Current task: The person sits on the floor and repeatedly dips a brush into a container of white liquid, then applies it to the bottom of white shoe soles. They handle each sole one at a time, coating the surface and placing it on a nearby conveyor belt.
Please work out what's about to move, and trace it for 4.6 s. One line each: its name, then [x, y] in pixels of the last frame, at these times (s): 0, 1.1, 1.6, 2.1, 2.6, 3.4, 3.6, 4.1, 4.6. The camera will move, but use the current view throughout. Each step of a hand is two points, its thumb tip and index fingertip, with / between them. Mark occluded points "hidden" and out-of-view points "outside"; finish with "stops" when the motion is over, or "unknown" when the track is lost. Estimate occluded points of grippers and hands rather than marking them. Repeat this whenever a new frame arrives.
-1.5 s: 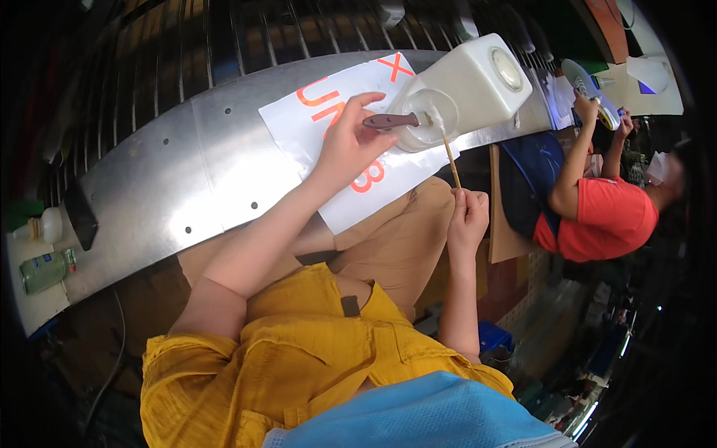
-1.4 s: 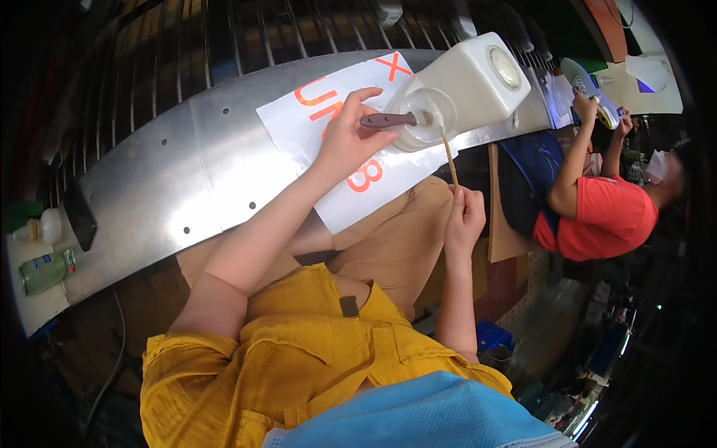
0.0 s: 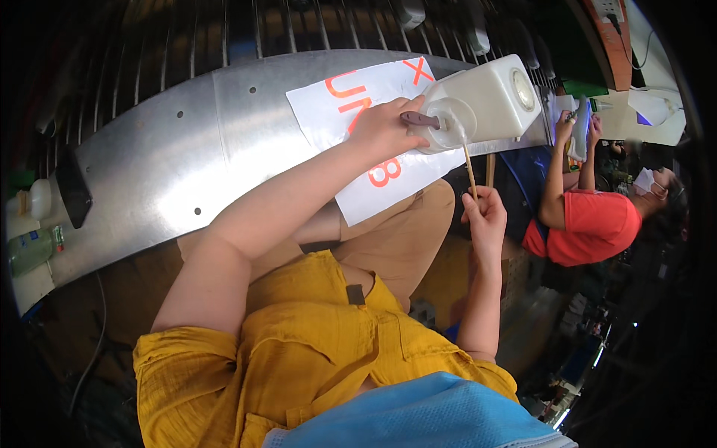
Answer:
wooden swab stick with white tip: [473, 185] [479, 173] [484, 173] [477, 177] [472, 175] [480, 154] [474, 138] [462, 128] [466, 132]
left hand: [423, 147]/[421, 98] [426, 147]/[425, 112] stops
right hand: [471, 192]/[469, 196] [479, 187]/[473, 192] [488, 181]/[490, 184] [480, 184]/[477, 184] [475, 183]/[467, 184] [482, 165]/[478, 162] [475, 151]/[481, 152] [473, 139]/[474, 141] [468, 144]/[472, 143]

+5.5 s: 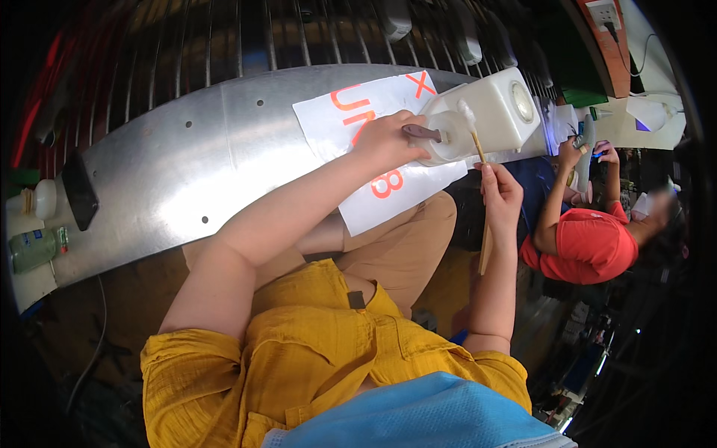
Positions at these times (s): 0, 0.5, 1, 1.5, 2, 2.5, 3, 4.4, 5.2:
wooden swab stick with white tip: [481, 153] [516, 173] [508, 179] [476, 178] [473, 64] [429, 17] [384, 66] [391, 87] [391, 87]
brown-handled paintbrush: [425, 132] [425, 132] [425, 132] [425, 132] [425, 132] [425, 132] [425, 132] [425, 132] [477, 145]
white shoe sole: hidden hidden hidden hidden hidden hidden hidden [393, 2] [316, 116]
left hand: [427, 158]/[421, 120] [417, 152]/[424, 120] [384, 79]/[395, 79] [383, 64]/[384, 62] [353, 37]/[359, 38] [406, 67]/[400, 53] [361, 84]/[353, 84] [308, 3]/outside [278, 90]/[326, 104]
right hand: [484, 166]/[477, 167] [516, 189]/[507, 186] [503, 201]/[496, 193] [486, 187]/[488, 181] [496, 62]/[492, 54] [412, 33]/[412, 29] [484, 128]/[496, 114] [398, 162]/[413, 140] [479, 153]/[482, 146]

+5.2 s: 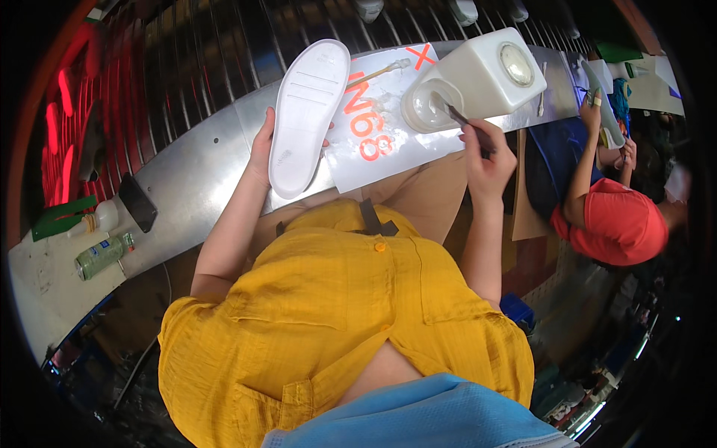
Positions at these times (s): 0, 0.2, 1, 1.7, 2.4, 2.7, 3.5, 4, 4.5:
brown-handled paintbrush: [464, 121] [454, 124] [467, 121] [402, 109] [370, 138] [388, 99] [343, 142] [341, 176] [350, 173]
white shoe sole: [307, 118] [308, 121] [356, 115] [359, 110] [342, 107] [321, 94] [319, 94] [295, 84] [325, 77]
left hand: [267, 107]/[316, 104] [270, 109]/[318, 107] [330, 93]/[364, 96] [315, 91]/[367, 92] [298, 79]/[353, 79] [278, 77]/[332, 70] [282, 82]/[337, 64] [254, 61]/[319, 44] [273, 58]/[322, 51]
right hand: [466, 130]/[469, 122] [458, 135]/[461, 125] [487, 136]/[476, 135] [415, 134]/[424, 128] [393, 167]/[388, 163] [411, 132]/[408, 123] [363, 160]/[360, 157] [365, 189]/[363, 189] [376, 185]/[374, 186]

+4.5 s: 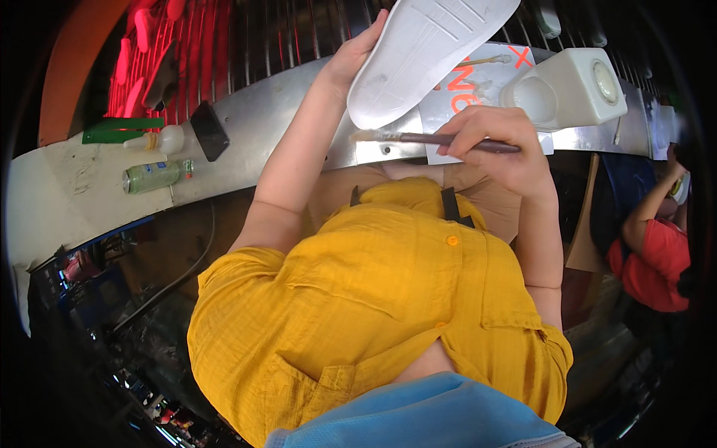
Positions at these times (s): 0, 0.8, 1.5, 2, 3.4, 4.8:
brown-handled paintbrush: [435, 139] [565, 125] [498, 113] [522, 60] [417, 149] [438, 111]
white shoe sole: [423, 45] [404, 62] [443, 96] [440, 92] [411, 42] [429, 52]
left hand: [377, 15]/[423, 22] [375, 48]/[411, 43] [431, 68]/[469, 80] [417, 64]/[464, 72] [371, 22]/[427, 17] [379, 30]/[433, 32]
right hand: [461, 151]/[460, 151] [572, 140]/[574, 133] [515, 127]/[512, 117] [525, 83]/[527, 76] [440, 169]/[432, 165] [461, 126]/[458, 120]

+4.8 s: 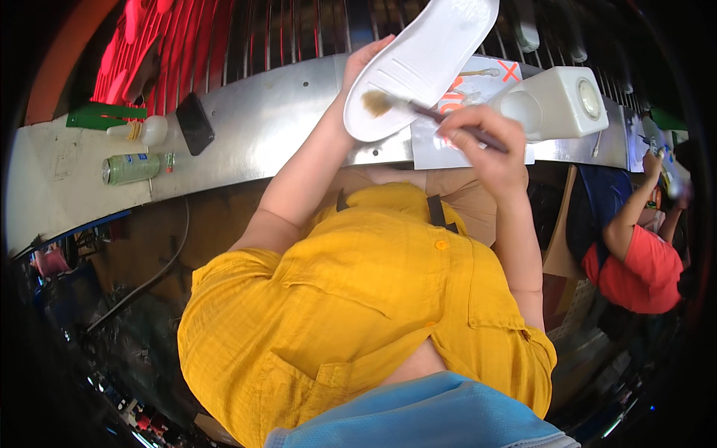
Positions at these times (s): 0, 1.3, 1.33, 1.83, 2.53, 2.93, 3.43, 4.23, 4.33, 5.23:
brown-handled paintbrush: [435, 115] [588, 86] [588, 88] [584, 91] [553, 141] [533, 131] [533, 135] [492, 111] [474, 127] [513, 81]
white shoe sole: hidden hidden hidden hidden [507, 8] [435, 79] [445, 99] [447, 99] [447, 88] [445, 90]
right hand: [454, 131]/[453, 125] [603, 110]/[604, 106] [600, 111]/[601, 107] [594, 110]/[595, 106] [560, 146]/[560, 141] [531, 130]/[531, 127] [547, 153]/[541, 150] [499, 117]/[499, 111] [476, 134]/[478, 127] [515, 100]/[518, 92]

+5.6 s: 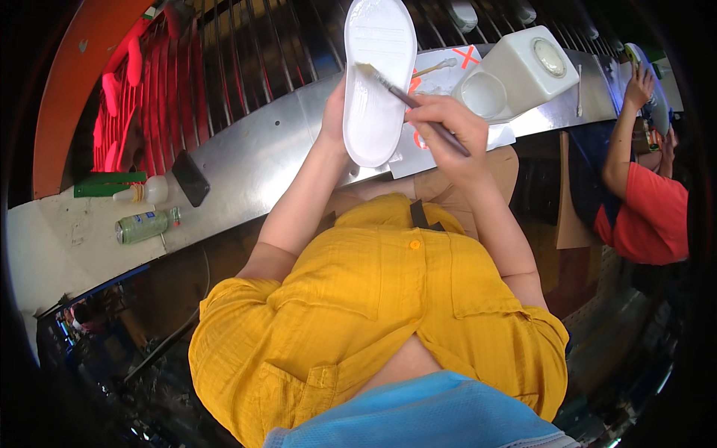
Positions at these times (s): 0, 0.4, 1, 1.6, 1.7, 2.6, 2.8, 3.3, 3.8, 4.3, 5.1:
brown-handled paintbrush: [410, 102] [387, 140] [395, 141] [504, 107] [510, 107] [442, 107] [461, 66] [445, 66] [382, 150] [382, 159] [391, 115]
white shoe sole: [376, 78] [360, 66] [378, 59] [350, 71] [357, 77] [405, 106] [400, 110] [397, 106] [386, 86] [365, 76] [377, 74]
left hand: [352, 68]/[394, 62] [331, 52]/[374, 42] [336, 34]/[384, 39] [325, 86]/[342, 61] [319, 71]/[355, 54] [376, 81]/[415, 83] [371, 86]/[415, 87] [367, 86]/[408, 82] [349, 71]/[396, 63] [321, 61]/[375, 47] [331, 60]/[378, 54]
right hand: [417, 120]/[414, 114] [398, 156]/[395, 154] [412, 159]/[409, 155] [503, 110]/[503, 107] [511, 112]/[509, 108] [450, 122]/[448, 115] [469, 82]/[465, 74] [448, 88]/[443, 80] [399, 159]/[393, 157] [399, 171]/[393, 171] [411, 125]/[405, 120]

